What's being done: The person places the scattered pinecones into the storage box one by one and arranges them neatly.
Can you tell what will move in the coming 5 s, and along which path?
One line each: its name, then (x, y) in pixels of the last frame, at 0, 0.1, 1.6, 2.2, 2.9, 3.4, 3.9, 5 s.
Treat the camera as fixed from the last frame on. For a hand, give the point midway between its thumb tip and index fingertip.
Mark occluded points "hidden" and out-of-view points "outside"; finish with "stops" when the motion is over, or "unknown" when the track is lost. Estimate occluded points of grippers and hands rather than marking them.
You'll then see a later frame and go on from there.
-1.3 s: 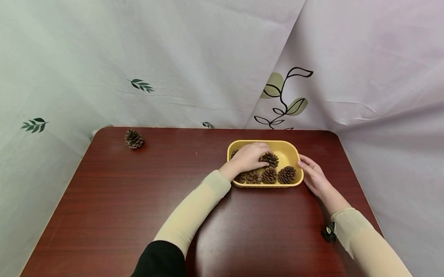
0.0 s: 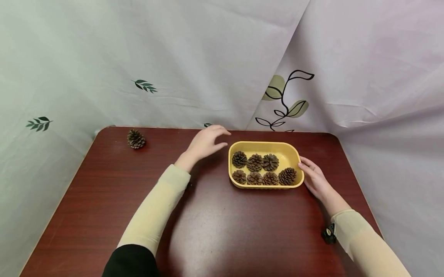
brown pinecone: (136, 139) (136, 139) (136, 139) (136, 139) (143, 139) (164, 135) (188, 131) (255, 133)
left hand: (226, 139) (220, 138) (128, 127) (127, 131) (138, 132) (158, 128) (185, 124) (254, 128)

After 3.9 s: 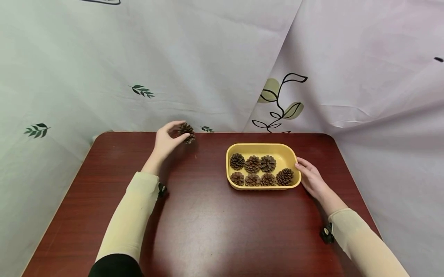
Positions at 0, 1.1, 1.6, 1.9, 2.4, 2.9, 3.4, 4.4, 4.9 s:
brown pinecone: (185, 134) (251, 135) (274, 144) (282, 150) (284, 155) (284, 156) stops
left hand: (183, 127) (251, 130) (276, 140) (286, 147) (288, 152) (289, 155) (288, 159) stops

